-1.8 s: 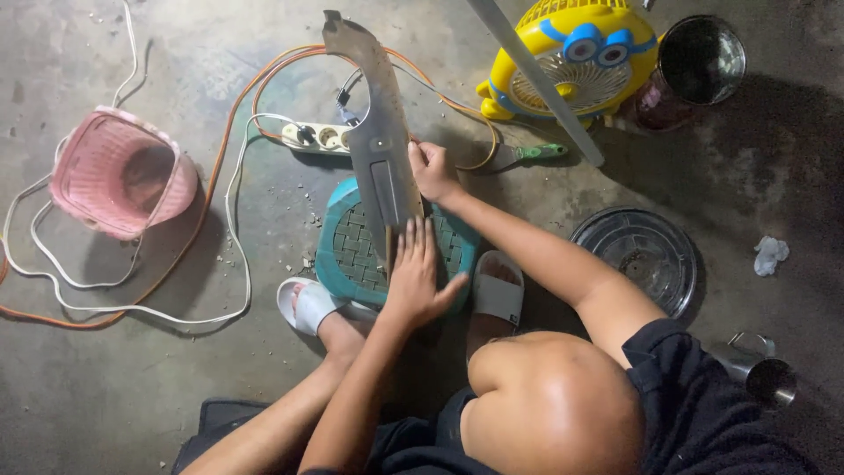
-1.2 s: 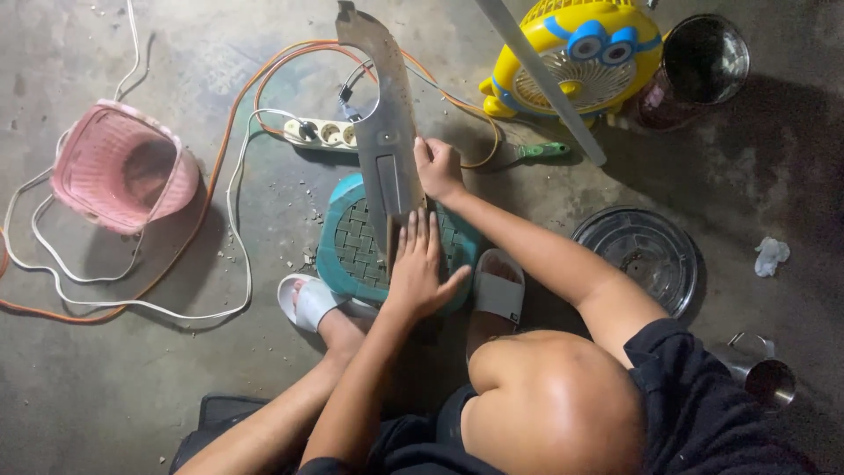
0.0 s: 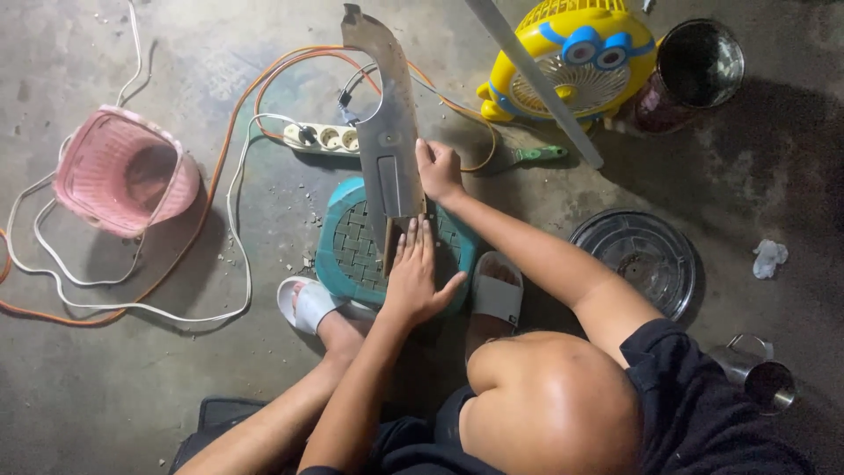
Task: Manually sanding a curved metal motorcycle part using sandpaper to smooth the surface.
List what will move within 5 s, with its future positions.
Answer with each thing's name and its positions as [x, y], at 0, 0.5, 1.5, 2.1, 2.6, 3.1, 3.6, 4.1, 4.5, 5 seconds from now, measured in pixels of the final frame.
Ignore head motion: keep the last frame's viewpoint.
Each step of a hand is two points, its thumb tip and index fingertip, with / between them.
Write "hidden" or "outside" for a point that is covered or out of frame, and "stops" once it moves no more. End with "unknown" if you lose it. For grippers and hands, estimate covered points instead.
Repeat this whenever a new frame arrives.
brown sandpaper block: [401, 244] [401, 250] [408, 285] [405, 266] [404, 282] [400, 282] [403, 287] [411, 292] [406, 273] [403, 273]
left hand: [467, 278]/[426, 225] [466, 279]/[425, 229] [478, 310]/[432, 259] [471, 287]/[431, 242] [473, 308]/[429, 255] [472, 317]/[431, 259] [475, 324]/[433, 264] [482, 323]/[437, 269] [471, 310]/[434, 254] [469, 310]/[430, 255]

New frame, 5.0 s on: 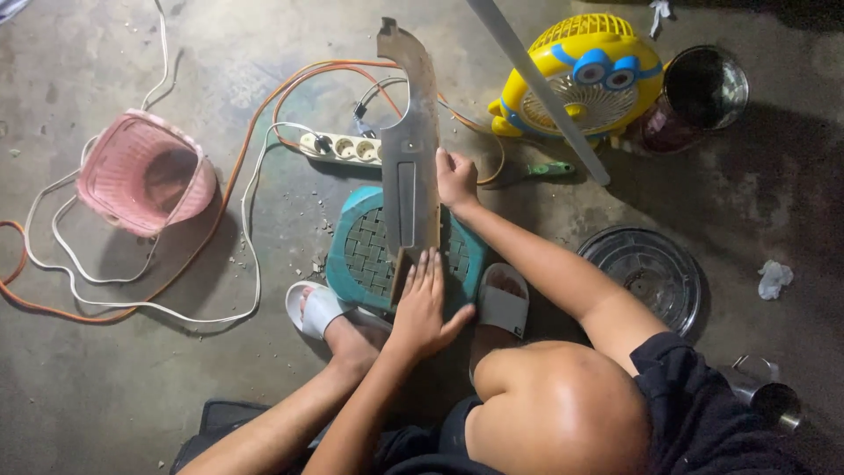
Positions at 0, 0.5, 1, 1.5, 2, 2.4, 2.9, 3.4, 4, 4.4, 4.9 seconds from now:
brown sandpaper block: [411, 276] [406, 291] [412, 263] [415, 250] [415, 250] [413, 293] [414, 261] [416, 212] [416, 234] [410, 269] [416, 258]
left hand: [475, 314]/[438, 260] [470, 330]/[434, 273] [474, 299]/[438, 249] [475, 283]/[440, 234] [476, 280]/[441, 231] [475, 325]/[441, 271] [479, 295]/[442, 243] [482, 241]/[442, 193] [484, 266]/[443, 215] [473, 308]/[441, 246] [463, 283]/[438, 238]
right hand: [441, 149]/[438, 174] [441, 148]/[437, 170] [440, 145]/[437, 170] [439, 144]/[435, 167] [437, 147]/[434, 171] [435, 149]/[433, 173] [435, 148]/[433, 173] [440, 145]/[436, 160] [435, 146]/[431, 164] [431, 142]/[425, 157] [427, 145]/[429, 167]

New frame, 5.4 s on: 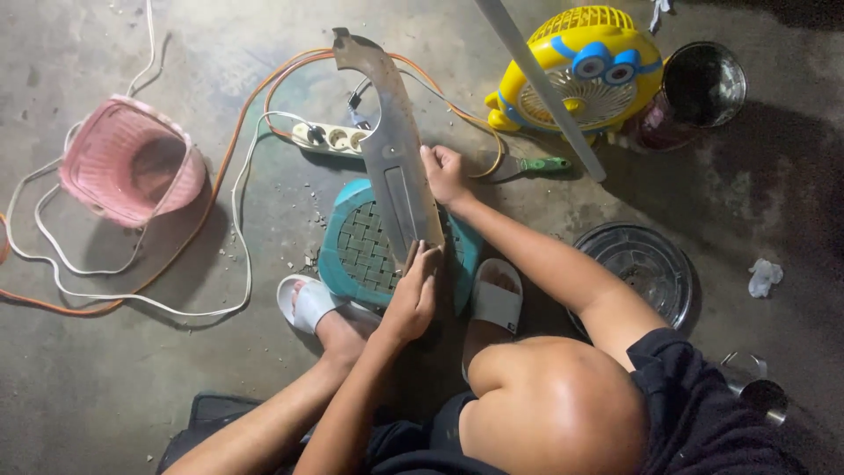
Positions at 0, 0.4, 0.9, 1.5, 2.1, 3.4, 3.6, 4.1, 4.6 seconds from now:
brown sandpaper block: [421, 264] [419, 264] [414, 246] [419, 242] [420, 250] [420, 245] [421, 259] [419, 252] [413, 271]
left hand: [430, 277]/[435, 244] [446, 272]/[444, 252] [440, 258]/[439, 235] [447, 252]/[449, 235] [447, 257]/[448, 239] [439, 263]/[443, 233] [439, 273]/[442, 244] [435, 272]/[437, 235] [429, 293]/[432, 255]

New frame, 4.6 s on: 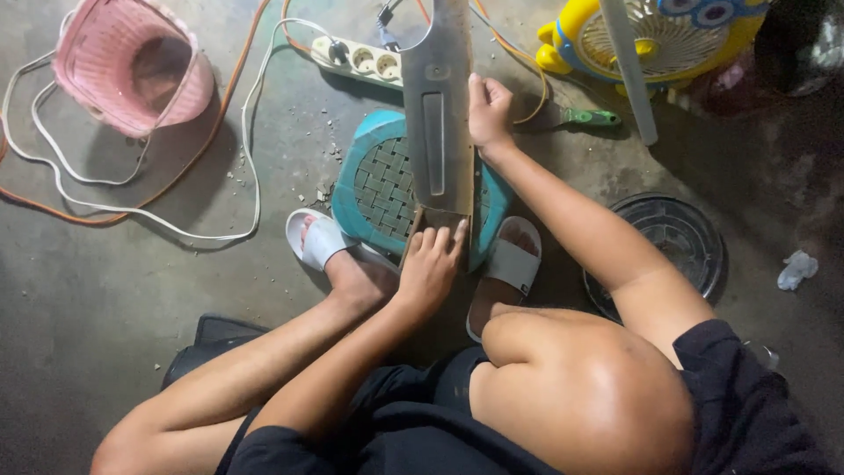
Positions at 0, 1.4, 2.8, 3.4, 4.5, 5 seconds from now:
curved metal motorcycle part: [435, 99] [432, 99] [411, 131] [414, 133] [415, 132] [416, 127]
brown sandpaper block: [437, 228] [443, 221] [411, 224] [415, 245] [422, 175] [422, 163]
left hand: [450, 253]/[459, 214] [458, 249]/[469, 208] [426, 256]/[439, 210] [434, 275]/[445, 230] [449, 207]/[448, 160] [450, 199]/[447, 147]
right hand: [476, 79]/[471, 101] [470, 77]/[465, 103] [442, 119]/[454, 139] [445, 118]/[454, 140] [450, 112]/[455, 135] [452, 110]/[457, 133]

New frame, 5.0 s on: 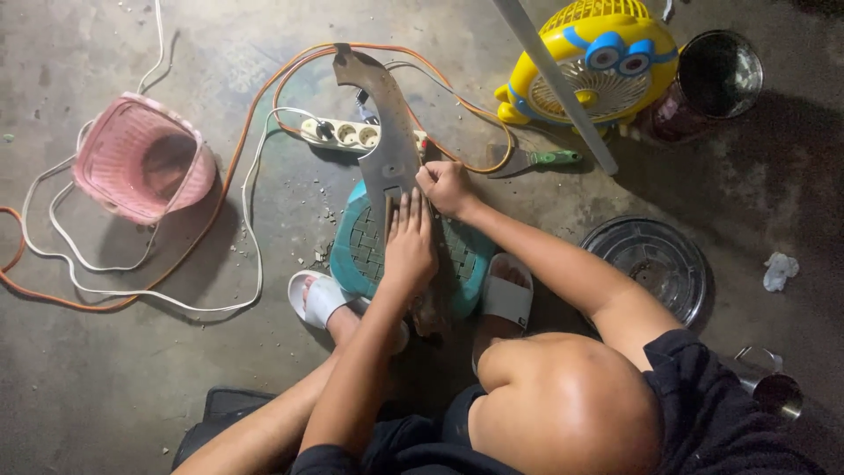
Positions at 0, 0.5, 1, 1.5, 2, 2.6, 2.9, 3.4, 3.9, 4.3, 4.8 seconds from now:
brown sandpaper block: [402, 218] [404, 228] [405, 250] [395, 201] [408, 248] [394, 199] [407, 233] [414, 247] [430, 289] [412, 241] [415, 286]
left hand: [433, 247]/[424, 200] [435, 254]/[425, 210] [432, 277]/[428, 232] [424, 230]/[415, 186] [434, 278]/[428, 232] [424, 224]/[411, 180] [430, 264]/[429, 218] [446, 275]/[434, 228] [457, 315]/[449, 269] [436, 261]/[432, 218] [439, 303]/[442, 265]

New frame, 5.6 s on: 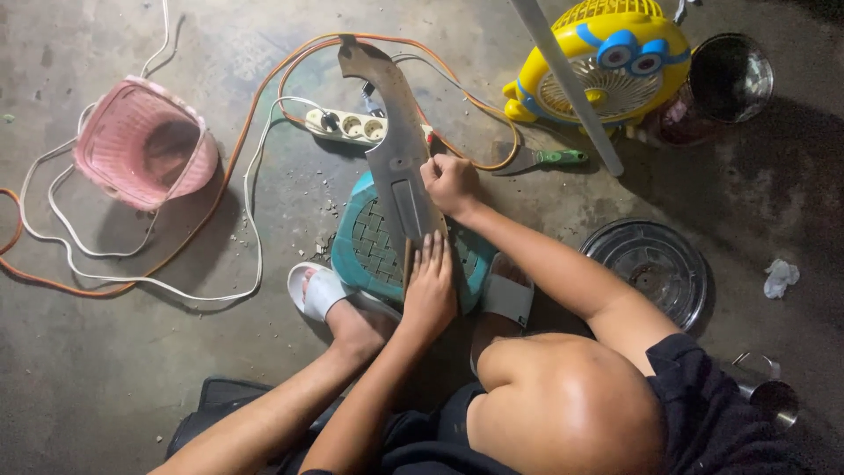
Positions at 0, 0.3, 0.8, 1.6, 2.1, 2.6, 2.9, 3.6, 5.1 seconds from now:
brown sandpaper block: [422, 260] [426, 300] [418, 290] [419, 258] [419, 267] [427, 275] [425, 265] [429, 297] [429, 286]
left hand: [446, 287]/[446, 243] [448, 319]/[452, 278] [441, 313]/[445, 270] [440, 288]/[444, 243] [442, 299]/[443, 253] [451, 304]/[450, 260] [449, 298]/[447, 252] [448, 320]/[452, 277] [452, 313]/[451, 269]

